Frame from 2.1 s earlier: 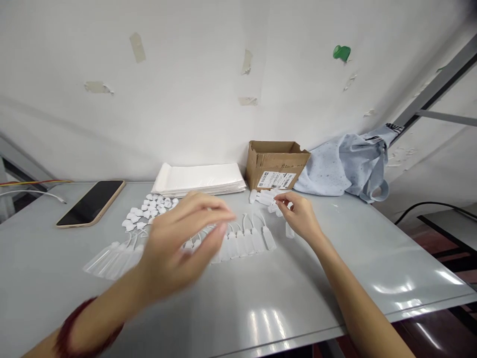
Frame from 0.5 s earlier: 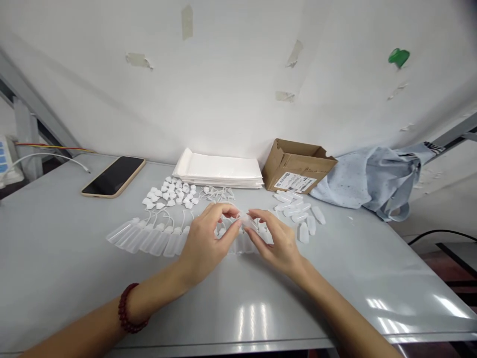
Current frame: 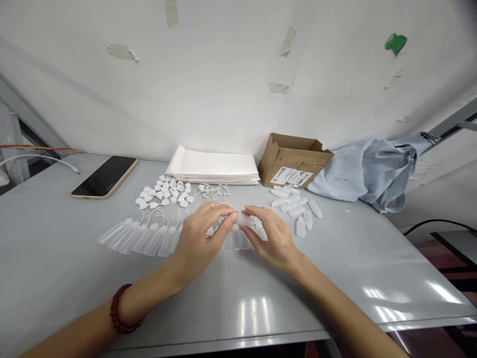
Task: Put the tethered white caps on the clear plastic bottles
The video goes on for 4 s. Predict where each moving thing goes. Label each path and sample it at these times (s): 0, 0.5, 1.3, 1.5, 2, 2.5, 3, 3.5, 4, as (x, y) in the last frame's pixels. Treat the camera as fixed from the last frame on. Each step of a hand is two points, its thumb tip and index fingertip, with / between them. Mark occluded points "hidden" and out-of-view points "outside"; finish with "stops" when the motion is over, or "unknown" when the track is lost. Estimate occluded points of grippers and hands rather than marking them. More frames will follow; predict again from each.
clear plastic bottle: (247, 220) (250, 221) (252, 218) (251, 222) (249, 221) (249, 225) (250, 231) (261, 231) (294, 232)
tethered white cap: (238, 217) (242, 217) (249, 210) (248, 213) (246, 212) (248, 215) (249, 219) (257, 215) (287, 217)
left hand: (234, 217)/(240, 220) (236, 221)/(243, 222) (238, 227)/(248, 212) (245, 239)/(249, 208) (247, 240)/(250, 207) (245, 237)/(250, 216) (244, 238)/(251, 216) (258, 239)/(262, 218) (290, 243)/(288, 225)
right hand: (246, 225)/(242, 208) (245, 226)/(242, 209) (245, 223)/(247, 214) (244, 226)/(246, 216) (242, 230)/(245, 219) (243, 226)/(245, 213) (243, 227)/(250, 222) (260, 218)/(259, 225) (296, 217)/(308, 235)

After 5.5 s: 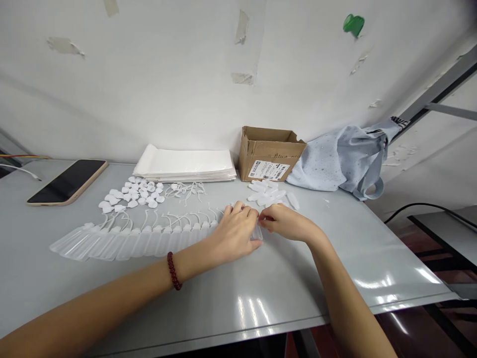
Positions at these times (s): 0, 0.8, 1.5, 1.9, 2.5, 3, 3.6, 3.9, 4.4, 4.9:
clear plastic bottle: hidden (275, 220) (276, 217) (277, 219) (280, 218) (253, 205) (216, 208) (203, 210) (202, 216) (199, 220)
tethered white cap: hidden hidden hidden hidden hidden (182, 191) (179, 184) (178, 180) (199, 211) (201, 213)
left hand: (260, 239)/(255, 226) (254, 237)/(249, 223) (266, 236)/(266, 230) (244, 220)/(242, 209) (185, 199)/(189, 201) (177, 197)/(186, 195) (181, 188)/(184, 189) (182, 182)/(183, 181) (198, 212)/(203, 215) (198, 216)/(203, 217)
right hand: (263, 222)/(265, 233) (273, 210)/(283, 220) (274, 208)/(277, 217) (277, 211)/(282, 218) (277, 210)/(288, 224) (253, 192)/(253, 207) (215, 209)/(217, 208) (205, 212)/(204, 207) (207, 222)/(209, 205) (207, 224)/(202, 211)

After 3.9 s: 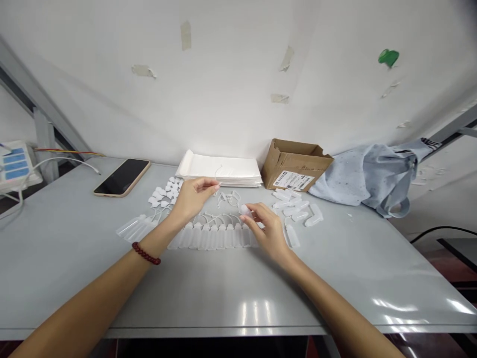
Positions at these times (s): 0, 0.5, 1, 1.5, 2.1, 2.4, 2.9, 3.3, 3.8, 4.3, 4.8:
clear plastic bottle: (247, 213) (248, 219) (247, 221) (248, 225) (218, 279) (199, 293) (190, 285) (190, 282) (189, 280) stops
tethered white cap: (218, 184) (241, 213) (243, 215) (250, 211) (222, 257) (205, 272) (199, 265) (197, 262) stops
left hand: (222, 186)/(220, 185) (241, 214)/(244, 217) (241, 218)/(246, 218) (245, 221)/(248, 212) (217, 284)/(227, 258) (193, 297)/(209, 278) (192, 295)/(204, 266) (189, 291)/(202, 261) (184, 296)/(197, 261) (186, 285)/(196, 260) (184, 289)/(195, 261)
right hand: (243, 215)/(240, 210) (245, 223)/(246, 209) (246, 226)/(243, 213) (252, 216)/(244, 211) (224, 260)/(210, 258) (204, 287)/(192, 276) (203, 296)/(197, 271) (197, 302)/(195, 273) (197, 295)/(195, 271) (195, 294)/(196, 271) (197, 300)/(196, 273)

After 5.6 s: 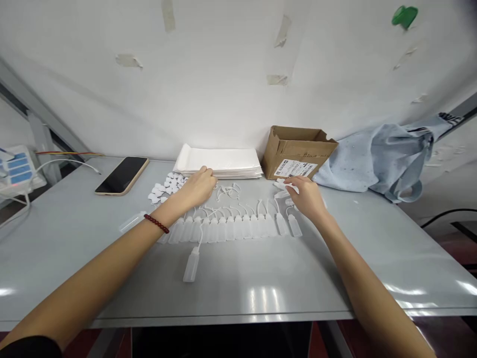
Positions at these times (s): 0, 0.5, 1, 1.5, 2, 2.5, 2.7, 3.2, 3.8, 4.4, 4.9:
clear plastic bottle: (291, 189) (287, 195) (284, 196) (261, 208) (241, 224) (240, 228) (239, 229) (239, 227) (241, 221) (247, 230) (230, 247)
tethered white cap: hidden (218, 183) (221, 193) (231, 212) (231, 221) (231, 226) (232, 227) (233, 225) (240, 217) (249, 216) (231, 231)
left hand: (213, 184)/(214, 189) (218, 184)/(219, 187) (225, 192)/(225, 200) (236, 213)/(223, 227) (229, 232)/(221, 243) (230, 237)/(213, 241) (233, 237)/(220, 244) (242, 236)/(227, 247) (240, 211)/(239, 233) (250, 242)/(249, 216) (228, 252)/(233, 233)
right hand: (290, 187)/(282, 185) (283, 195)/(278, 193) (283, 197)/(278, 192) (260, 210)/(255, 196) (250, 228)/(231, 221) (250, 230)/(231, 223) (250, 231)/(231, 225) (248, 233)/(230, 224) (245, 231)/(240, 218) (250, 221)/(240, 215) (243, 230)/(236, 226)

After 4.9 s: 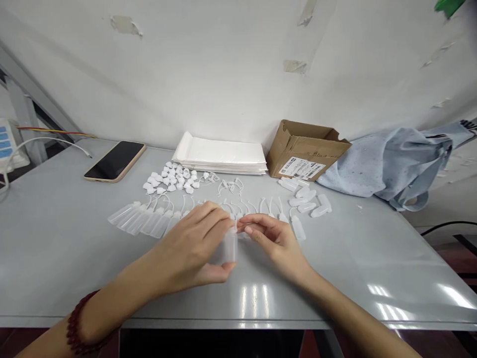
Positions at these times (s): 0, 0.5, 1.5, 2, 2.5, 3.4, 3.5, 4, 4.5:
clear plastic bottle: (230, 248) (197, 267) stops
tethered white cap: (233, 230) (204, 247) stops
left hand: (228, 252)/(234, 232) (196, 273)/(206, 257) (195, 273)/(205, 254) (193, 275)/(201, 256) (194, 271)/(199, 253) (195, 276)/(198, 254) (195, 277)/(199, 253) (191, 185)/(189, 187) (197, 181)/(196, 187)
right hand: (246, 230)/(239, 225) (224, 264)/(213, 259) (220, 267)/(208, 263) (220, 268)/(207, 264) (219, 268)/(208, 264) (219, 268)/(207, 264) (219, 268)/(207, 264) (247, 236)/(236, 235) (296, 184)/(290, 184)

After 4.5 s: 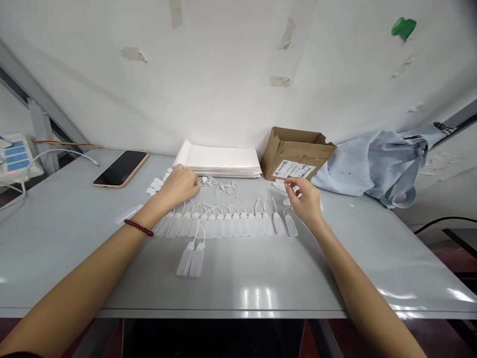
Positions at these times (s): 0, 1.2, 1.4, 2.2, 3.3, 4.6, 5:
clear plastic bottle: hidden hidden hidden (293, 190) (287, 187) (252, 210) (249, 212)
tethered white cap: hidden hidden (193, 186) (203, 180) (218, 187) (233, 204) (237, 206)
left hand: (197, 185)/(196, 190) (194, 186)/(195, 191) (194, 189)/(196, 187) (199, 185)/(195, 190) (216, 182)/(215, 193) (232, 198)/(233, 209) (233, 200)/(234, 212)
right hand: (288, 185)/(282, 185) (291, 187)/(286, 185) (291, 187)/(286, 184) (290, 187)/(284, 185) (284, 187)/(278, 182) (252, 213)/(245, 198) (248, 218)/(243, 200)

